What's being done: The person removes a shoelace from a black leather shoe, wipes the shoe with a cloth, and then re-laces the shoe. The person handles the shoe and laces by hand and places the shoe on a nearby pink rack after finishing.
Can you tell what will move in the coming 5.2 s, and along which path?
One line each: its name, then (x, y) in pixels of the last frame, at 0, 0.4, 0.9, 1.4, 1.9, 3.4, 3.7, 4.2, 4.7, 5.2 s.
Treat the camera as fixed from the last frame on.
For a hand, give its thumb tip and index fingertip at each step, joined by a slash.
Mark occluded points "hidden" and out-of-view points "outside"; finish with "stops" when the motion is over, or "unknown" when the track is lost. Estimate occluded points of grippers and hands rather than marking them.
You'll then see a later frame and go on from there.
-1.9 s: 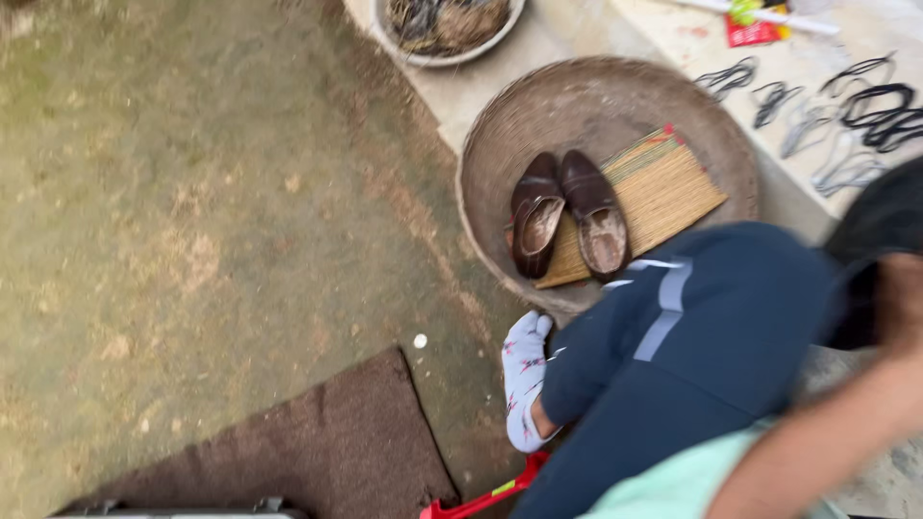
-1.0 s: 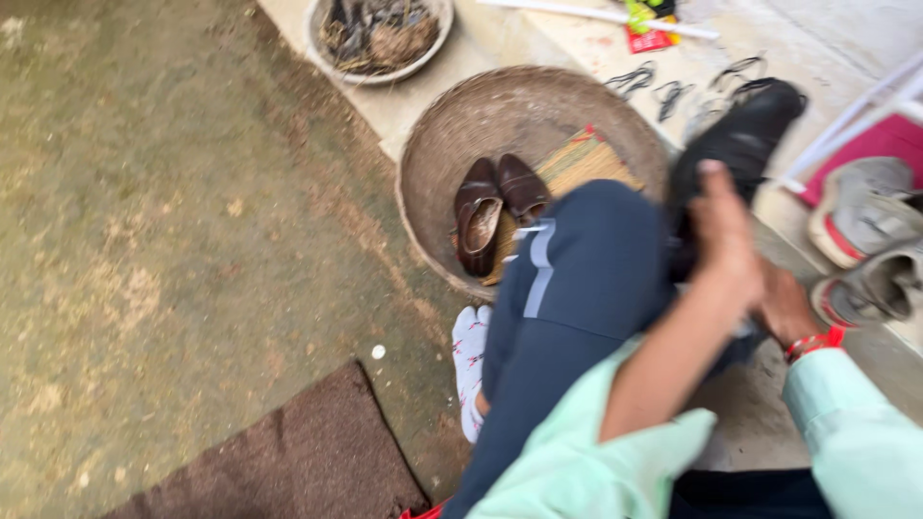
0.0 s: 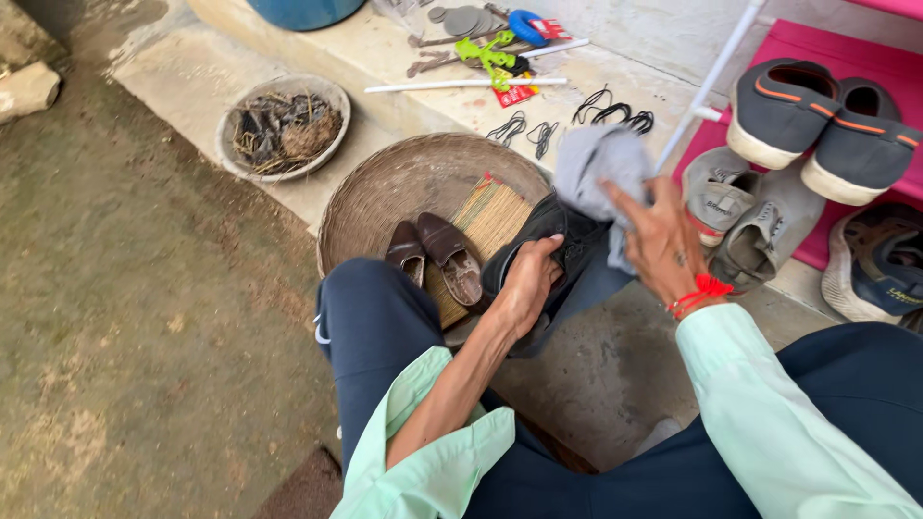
black leather lace-up shoe: (545, 242) (530, 243) (526, 245) (513, 242) (581, 201) (575, 197) (541, 216) (553, 226) (507, 158) (562, 181)
light grey cloth: (603, 180) (580, 193) (580, 198) (574, 197) (530, 223) (535, 209) (628, 164) (599, 155) (543, 284) (643, 171)
black shoelace: hidden (561, 253) (563, 255) hidden hidden hidden hidden hidden (493, 198) (551, 220)
left hand: (557, 238)/(559, 249) (546, 237)/(552, 242) (549, 242)/(555, 242) (541, 241)/(544, 256) (566, 279)/(574, 272) (561, 264)/(567, 262) (547, 230)/(561, 238) (535, 215)/(554, 223) (470, 203)/(491, 186) (525, 217)/(550, 212)
right hand: (633, 229)/(601, 180) (610, 249)/(584, 199) (618, 257)/(583, 206) (614, 254)/(582, 210) (602, 266)/(552, 243) (595, 255)/(550, 230) (638, 221)/(629, 166) (615, 223)/(601, 172) (530, 326)/(546, 271) (635, 209)/(669, 175)

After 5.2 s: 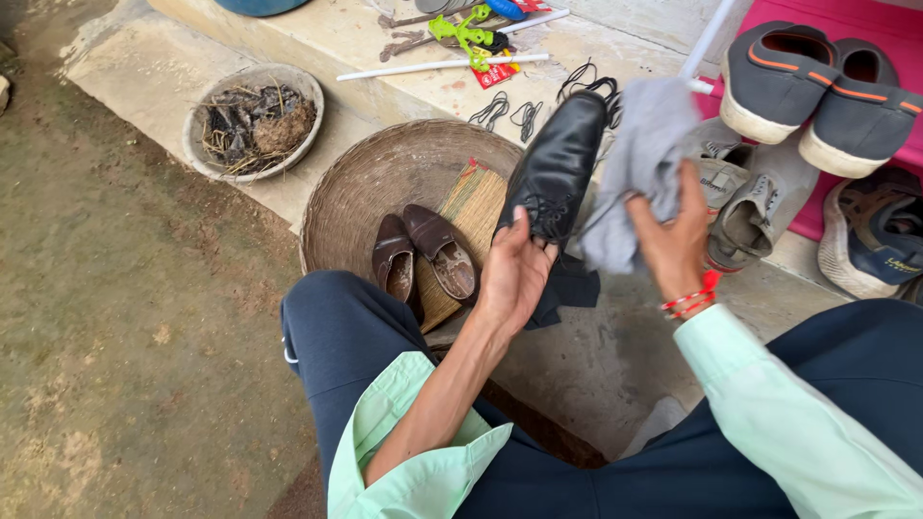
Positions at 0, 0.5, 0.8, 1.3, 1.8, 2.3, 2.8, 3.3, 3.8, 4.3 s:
black leather lace-up shoe: (554, 170) (527, 186) (532, 181) (518, 181) (508, 179) (502, 183) (503, 184) (524, 190) (563, 194) (555, 200)
light grey cloth: (643, 166) (633, 225) (676, 203) (677, 199) (646, 280) (628, 302) (583, 322) stops
black shoelace: (544, 213) (547, 212) (546, 214) (535, 216) (523, 214) (517, 216) (515, 218) (531, 218) (548, 224) (551, 233)
left hand: (516, 211)/(543, 204) (530, 205)/(546, 208) (528, 205)/(541, 216) (513, 200)/(529, 207) (499, 196)/(512, 194) (491, 195)/(510, 199) (492, 196)/(507, 200) (507, 200)/(528, 196) (517, 213)/(552, 200) (519, 215)/(555, 208)
right hand: (633, 196)/(668, 157) (649, 244)/(622, 210) (665, 237)/(649, 193) (665, 227)/(660, 186) (642, 280)/(642, 247) (622, 296)/(625, 277) (611, 278)/(614, 274) (621, 219)/(618, 209) (582, 241)/(584, 229) (564, 266)/(564, 238)

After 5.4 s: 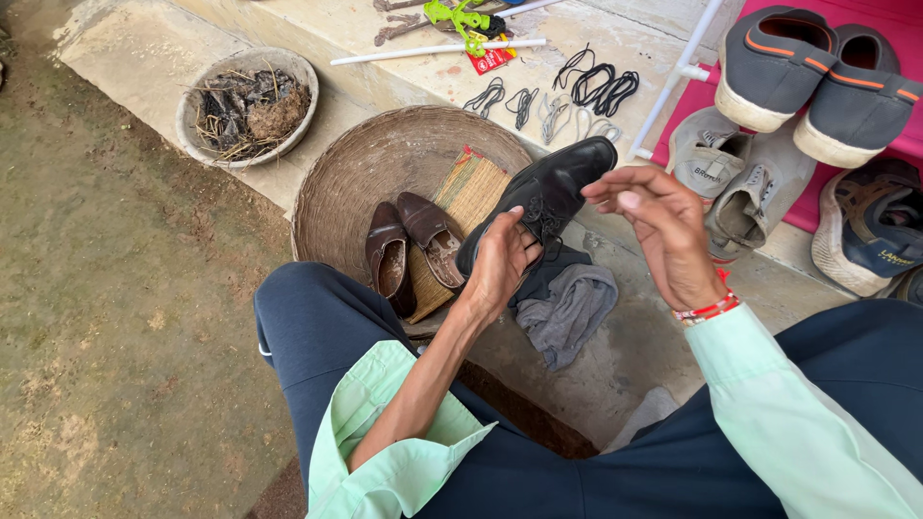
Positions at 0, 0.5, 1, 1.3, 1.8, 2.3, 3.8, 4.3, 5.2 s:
black leather lace-up shoe: (538, 199) (550, 199) (554, 200) (553, 200) (555, 200) (559, 201) (564, 207) (560, 213) (555, 219)
black shoelace: (545, 221) (554, 226) (559, 227) (559, 226) (555, 229) (560, 230) (569, 231) (565, 234) (562, 232)
left hand: (517, 209)/(542, 199) (529, 228)/(541, 230) (536, 214)/(557, 210) (534, 215)/(554, 207) (534, 215)/(554, 218) (536, 218)/(552, 225) (539, 224)/(556, 226) (549, 228)/(559, 235) (549, 236)/(549, 253)
right hand: (628, 200)/(610, 187) (577, 230)/(578, 221) (578, 227)/(579, 216) (583, 223)/(580, 212) (565, 249)/(571, 241) (575, 249)/(578, 248) (595, 217)/(585, 219) (576, 228)/(580, 225) (573, 238)/(577, 223)

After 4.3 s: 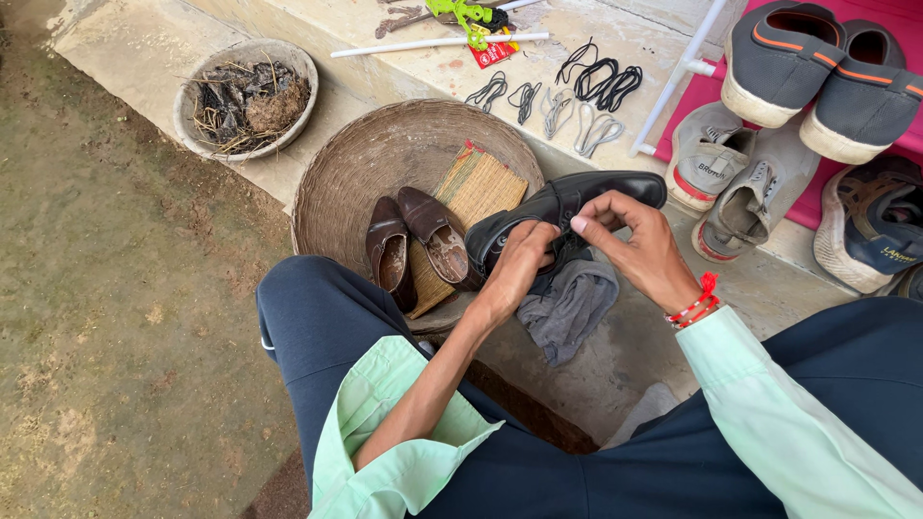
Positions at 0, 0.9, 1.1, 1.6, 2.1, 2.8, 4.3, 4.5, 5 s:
black shoelace: (567, 231) (564, 229) (566, 228) (566, 232) (573, 241) (575, 242) (598, 225) stops
left hand: (551, 225)/(561, 232) (551, 232)/(551, 250) (554, 237)/(551, 253) (553, 235)/(552, 255) (552, 230)/(561, 244) (554, 231)/(562, 243) (559, 232)/(567, 244) (559, 234)/(567, 245) (572, 250)/(574, 257)
right hand: (579, 224)/(582, 221) (576, 234)/(580, 220) (576, 234)/(581, 225) (576, 234)/(582, 217) (591, 213)/(589, 210) (592, 213)/(596, 207) (615, 193)/(605, 205) (618, 194)/(606, 206) (624, 190)/(610, 202)

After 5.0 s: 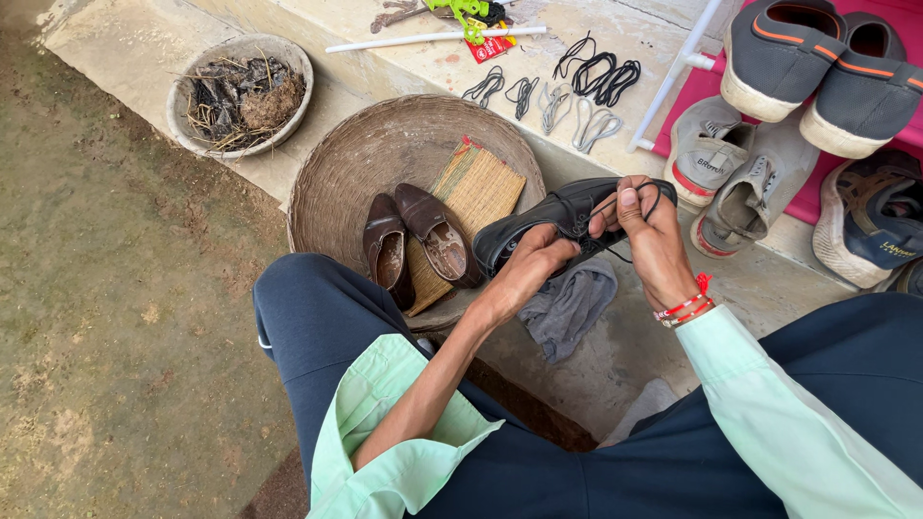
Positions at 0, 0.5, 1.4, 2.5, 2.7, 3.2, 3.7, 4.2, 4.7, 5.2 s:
black leather lace-up shoe: (568, 216) (569, 226) (569, 221) (550, 188) (555, 187) (567, 197) (574, 204) (572, 197) (567, 195) (564, 210)
black shoelace: (604, 219) (608, 223) (621, 221) (599, 221) (586, 210) (574, 217) (579, 221) (576, 224) stops
left hand: (573, 246)/(575, 253) (593, 278)/(601, 232) (574, 242)/(578, 245) (533, 214)/(530, 204) (536, 211)/(533, 203) (553, 205)/(558, 208) (567, 219)/(573, 228) (541, 224)/(555, 222) (556, 241)/(549, 235) (558, 244)/(539, 240)
right hand: (626, 186)/(612, 198) (634, 182)/(622, 190) (639, 180)/(627, 186) (665, 163)/(658, 167) (626, 191)/(621, 189) (595, 222)/(601, 212) (583, 229)/(590, 220) (604, 205)/(605, 195) (582, 238)/(593, 231) (633, 188)/(655, 125)

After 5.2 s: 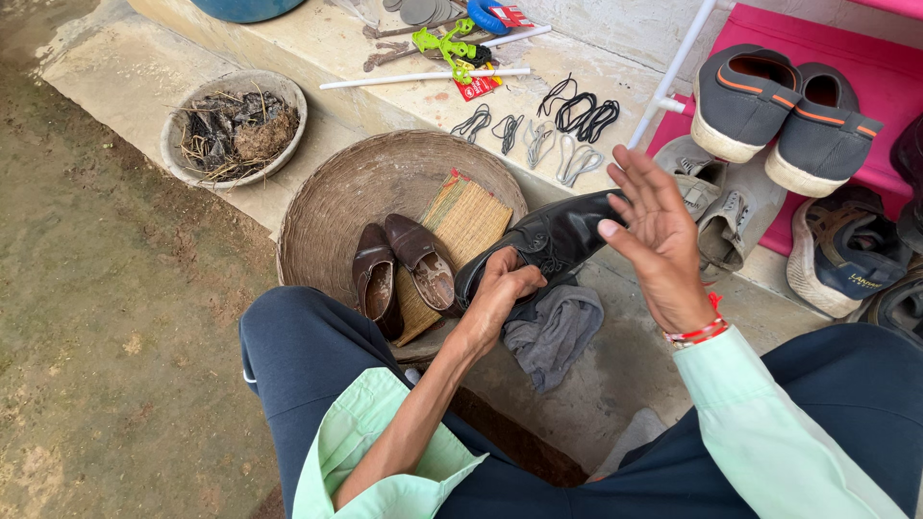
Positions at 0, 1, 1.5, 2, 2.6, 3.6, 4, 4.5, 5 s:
black leather lace-up shoe: (545, 244) (545, 231) (541, 231) (538, 231) (540, 226) (545, 226) (538, 224) (531, 217) (534, 217)
left hand: (540, 276)/(522, 272) (552, 283)/(552, 256) (552, 275)/(545, 255) (550, 276)/(546, 253) (549, 273)/(549, 246) (550, 274)/(551, 243) (545, 272)/(543, 246) (540, 269)/(538, 230) (541, 266)/(541, 231)
right hand: (606, 227)/(624, 169) (565, 267)/(565, 259) (572, 259)/(573, 253) (568, 264)/(569, 262) (562, 269)/(569, 268) (557, 267)/(565, 269) (560, 278)/(572, 280) (564, 277)/(572, 281) (564, 285)/(574, 285)

